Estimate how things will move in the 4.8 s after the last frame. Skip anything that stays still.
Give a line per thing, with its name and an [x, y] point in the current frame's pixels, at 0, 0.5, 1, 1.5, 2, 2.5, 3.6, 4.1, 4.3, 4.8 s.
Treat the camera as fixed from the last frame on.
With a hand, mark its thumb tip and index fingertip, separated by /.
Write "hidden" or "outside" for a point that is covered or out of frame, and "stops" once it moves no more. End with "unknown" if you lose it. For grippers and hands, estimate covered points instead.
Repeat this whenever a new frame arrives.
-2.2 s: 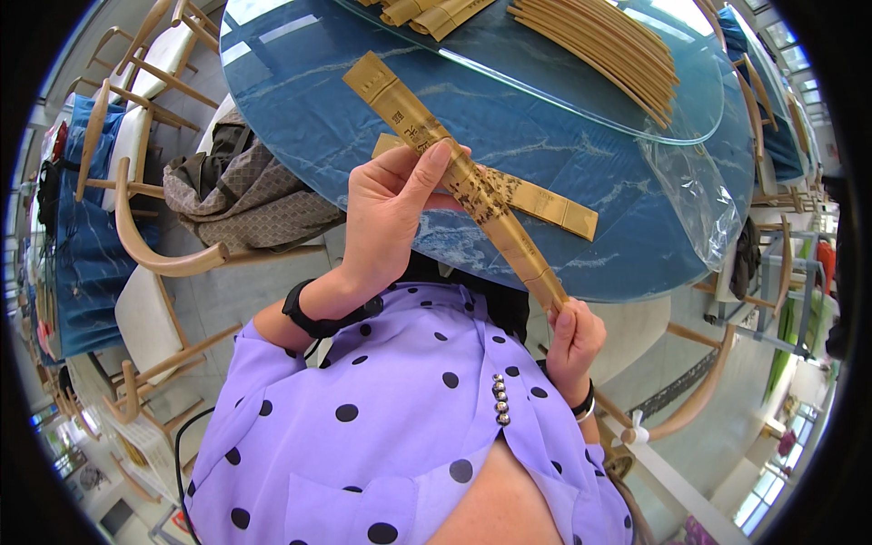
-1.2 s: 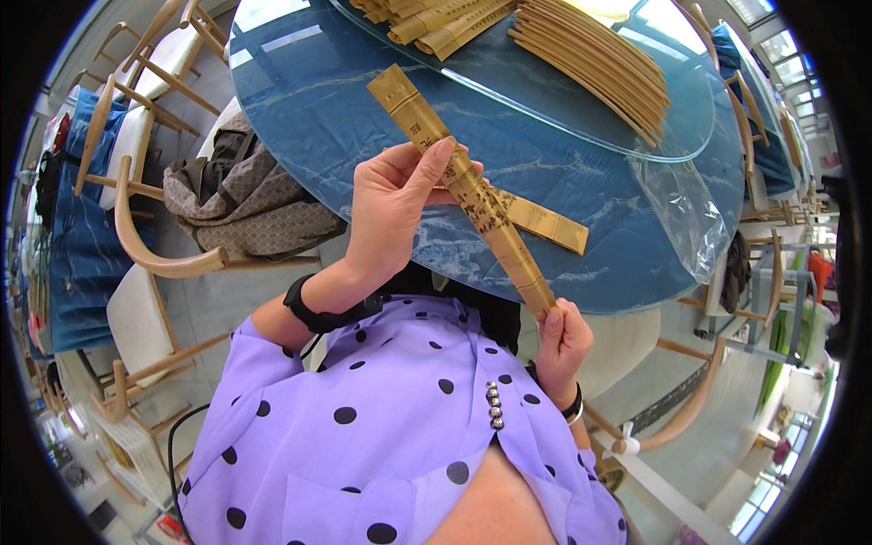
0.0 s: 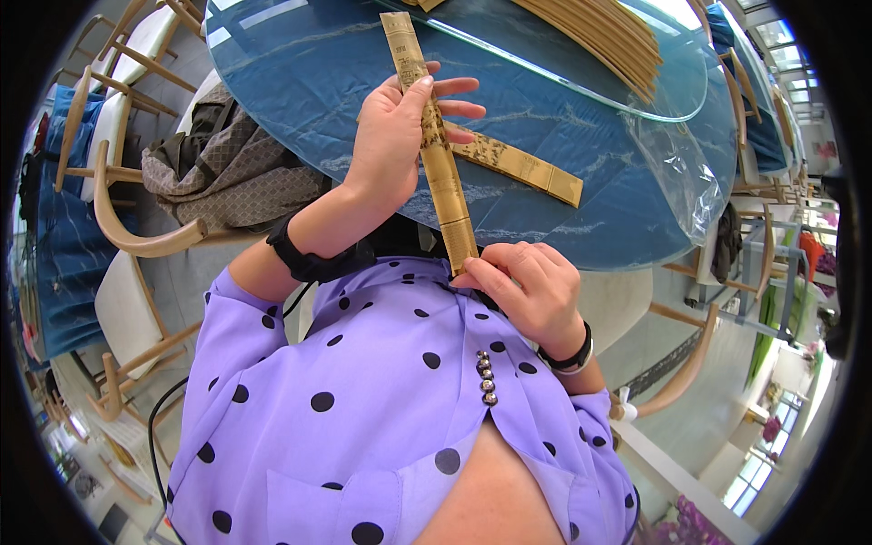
gold paper chopstick sleeve: [435, 144] [439, 150] outside outside hidden hidden hidden hidden hidden hidden
pair of wooden chopsticks: hidden hidden hidden hidden hidden [574, 43] [531, 178] [601, 204] [608, 218] [603, 204]
left hand: [423, 73]/[441, 67] [448, 88]/[466, 76] outside outside outside [414, 180]/[424, 135] [406, 89]/[477, 44] [508, 191]/[520, 146] [496, 173]/[510, 145] [498, 186]/[521, 132]
right hand: [460, 277]/[474, 263] [436, 293]/[445, 279] [502, 245]/[534, 215] [579, 177]/[597, 170] [581, 56]/[596, 51] [575, 56]/[590, 50] [531, 189]/[524, 152] [595, 211]/[596, 198] [592, 205]/[593, 196] [579, 200]/[567, 201]

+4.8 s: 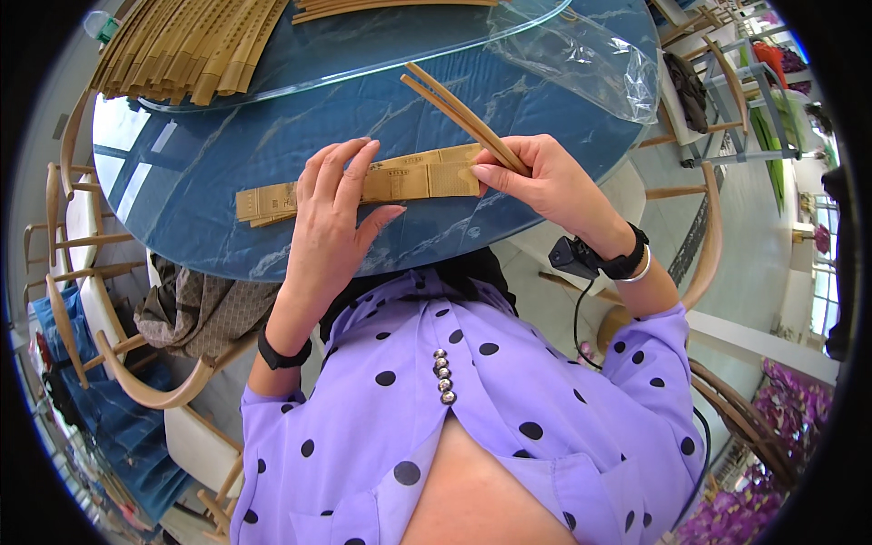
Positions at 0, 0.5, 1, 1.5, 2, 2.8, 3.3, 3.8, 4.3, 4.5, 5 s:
gold paper chopstick sleeve: [373, 184] [343, 188] [345, 183] [347, 187] [347, 189] [335, 208] [323, 205] [322, 197] [327, 161] [299, 176] [292, 184]
pair of wooden chopsticks: [507, 158] [495, 158] [508, 135] [503, 155] [489, 168] [485, 173] [543, 173] [565, 192] [539, 183] [504, 191] [490, 204]
left hand: [395, 205]/[380, 146] [431, 200]/[426, 153] [434, 180]/[423, 136] [437, 209]/[441, 159] [439, 218]/[447, 168] [434, 210]/[446, 169] [418, 200]/[432, 157] [416, 196]/[420, 151] [387, 204]/[364, 170] [364, 192]/[389, 207] [359, 190]/[384, 210]
right hand: [476, 171]/[470, 176] [461, 175]/[458, 179] [468, 139]/[460, 133] [464, 182]/[450, 188] [454, 200]/[444, 190] [452, 203]/[447, 196] [529, 181]/[547, 170] [528, 205]/[551, 176] [507, 195]/[527, 169] [474, 204]/[491, 180] [453, 215]/[466, 186]

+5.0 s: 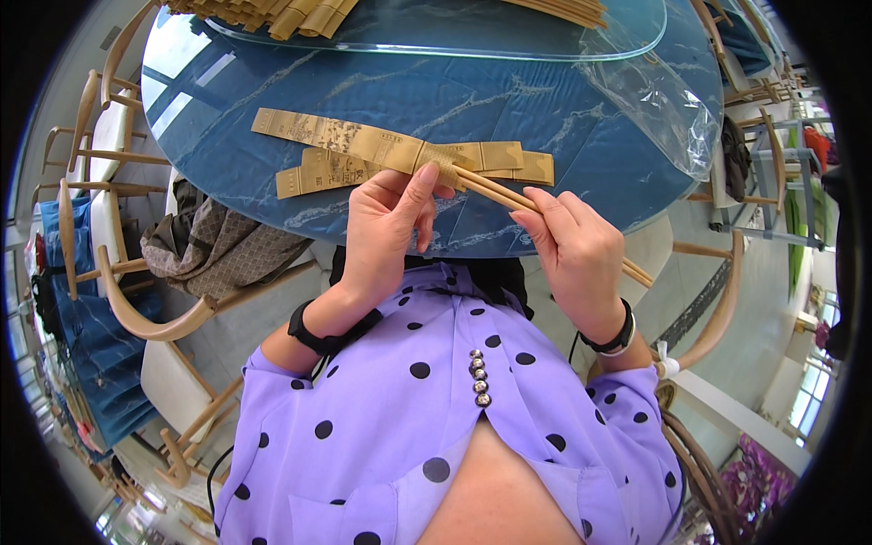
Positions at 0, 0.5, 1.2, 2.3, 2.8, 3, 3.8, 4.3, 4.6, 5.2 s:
gold paper chopstick sleeve: [360, 142] [282, 121] [327, 126] [338, 138] [348, 145] [349, 142] [347, 157] [349, 139] [346, 137] [370, 145]
pair of wooden chopsticks: [552, 215] [476, 185] [518, 200] [514, 203] [515, 209] [521, 207] [514, 194] [524, 200] [537, 206] [555, 221]
left hand: [430, 166]/[447, 194] [310, 122]/[341, 138] [378, 144]/[391, 185] [378, 145]/[406, 177] [398, 161]/[421, 176] [389, 151]/[418, 166] [367, 159]/[392, 155] [395, 153]/[415, 156] [392, 148]/[412, 152] [398, 149]/[424, 164]
right hand: [513, 217]/[533, 191] [544, 236]/[559, 203] [613, 233]/[605, 248] [601, 227]/[600, 245] [592, 225]/[590, 243] [596, 224]/[595, 243] [614, 190]/[597, 203] [585, 205]/[580, 227] [592, 209]/[582, 228] [584, 211]/[573, 227]

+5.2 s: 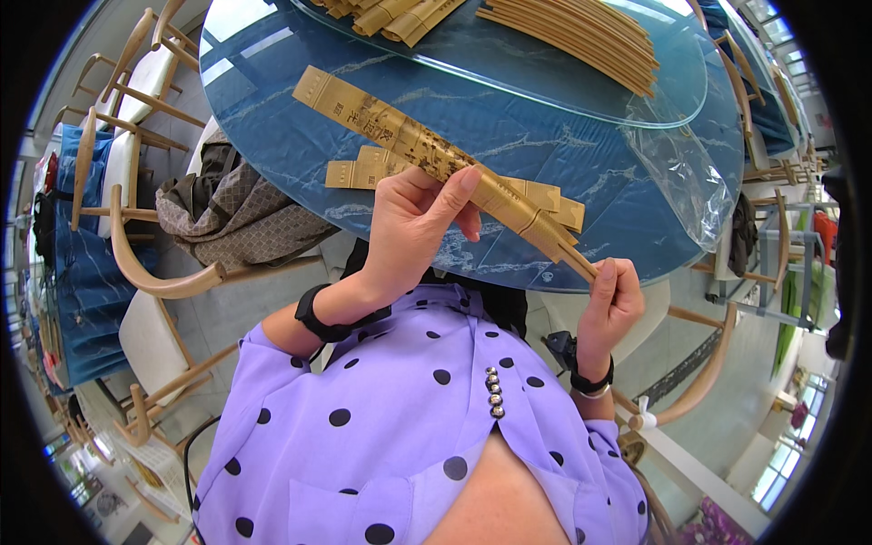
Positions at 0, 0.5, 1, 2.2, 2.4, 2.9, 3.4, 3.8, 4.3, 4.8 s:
gold paper chopstick sleeve: [439, 159] [445, 162] [460, 169] [464, 177] [463, 173] [464, 168] [456, 166] [436, 170] [432, 173] [450, 181]
left hand: [467, 170]/[480, 188] [463, 171]/[479, 187] [460, 165]/[473, 176] [440, 158]/[455, 168] [437, 152]/[457, 164] [443, 146]/[462, 138] [431, 142]/[452, 137] [420, 124]/[441, 112] [422, 112]/[440, 100] [455, 122]/[475, 105]
right hand: [606, 260]/[592, 273] [604, 254]/[589, 268] [610, 257]/[593, 257] [596, 259]/[573, 282] [603, 256]/[580, 286] [593, 256]/[571, 281] [575, 266]/[566, 286] [504, 289]/[514, 275] [461, 310]/[475, 291] [471, 304]/[476, 295]

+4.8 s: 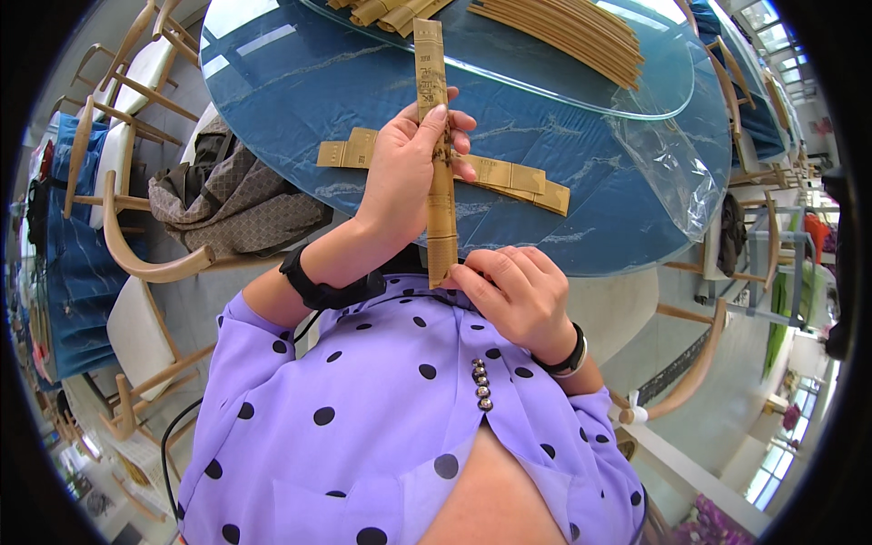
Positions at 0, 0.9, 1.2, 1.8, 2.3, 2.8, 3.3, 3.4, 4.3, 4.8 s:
gold paper chopstick sleeve: [437, 157] [439, 131] [417, 22] outside hidden hidden hidden hidden hidden hidden
pair of wooden chopsticks: hidden hidden hidden hidden hidden [552, 44] [551, 44] [549, 44] [549, 49] [543, 71]
left hand: [443, 102]/[463, 89] [450, 118]/[467, 101] [421, 30]/[438, 33] outside outside [393, 192]/[406, 133] [394, 169]/[402, 131] [397, 170]/[401, 133] [400, 180]/[403, 141] [409, 183]/[414, 144]
right hand: [457, 279]/[462, 269] [456, 270]/[435, 258] [472, 256]/[484, 225] [546, 215]/[564, 197] [574, 164]/[582, 147] [554, 51]/[567, 45] [548, 53]/[556, 41] [546, 52]/[555, 41] [526, 48]/[544, 40] [531, 66]/[540, 59]

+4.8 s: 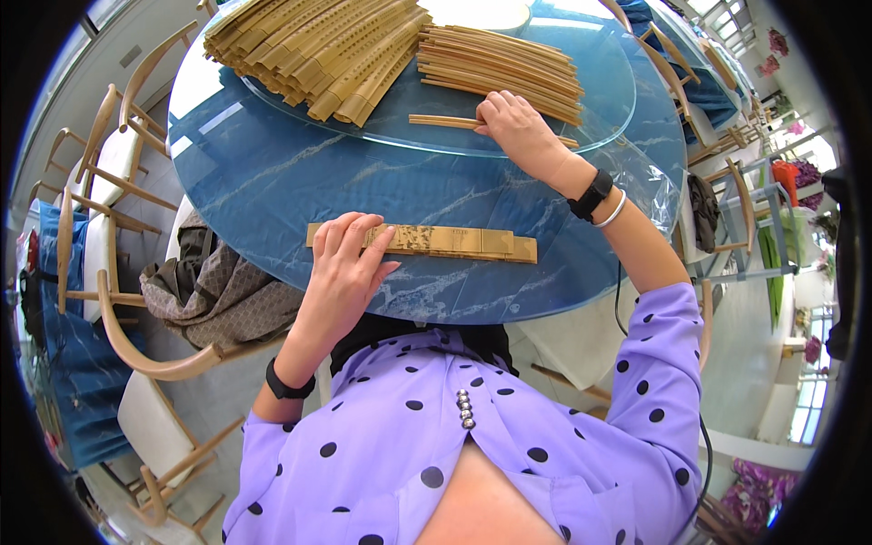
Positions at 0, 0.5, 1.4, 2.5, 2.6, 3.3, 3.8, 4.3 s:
gold paper chopstick sleeve: [424, 238] [426, 238] [445, 239] [465, 247] [464, 255] [424, 279] [424, 275] [420, 272]
pair of wooden chopsticks: [493, 128] [504, 127] [525, 324] [558, 263] [556, 265] [536, 279] [532, 283] [544, 282]
left hand: [392, 266]/[390, 231] [390, 257]/[391, 220] [483, 306]/[492, 270] [436, 265]/[444, 228] [444, 276]/[451, 229] [486, 327]/[485, 277] [483, 319]/[489, 280] [477, 311]/[484, 271]
right hand: [481, 126]/[489, 117] [480, 127]/[492, 120] [473, 337]/[510, 327] [527, 261]/[514, 257] [520, 268]/[505, 265] [497, 305]/[490, 305] [493, 308]/[486, 299] [507, 296]/[518, 295]

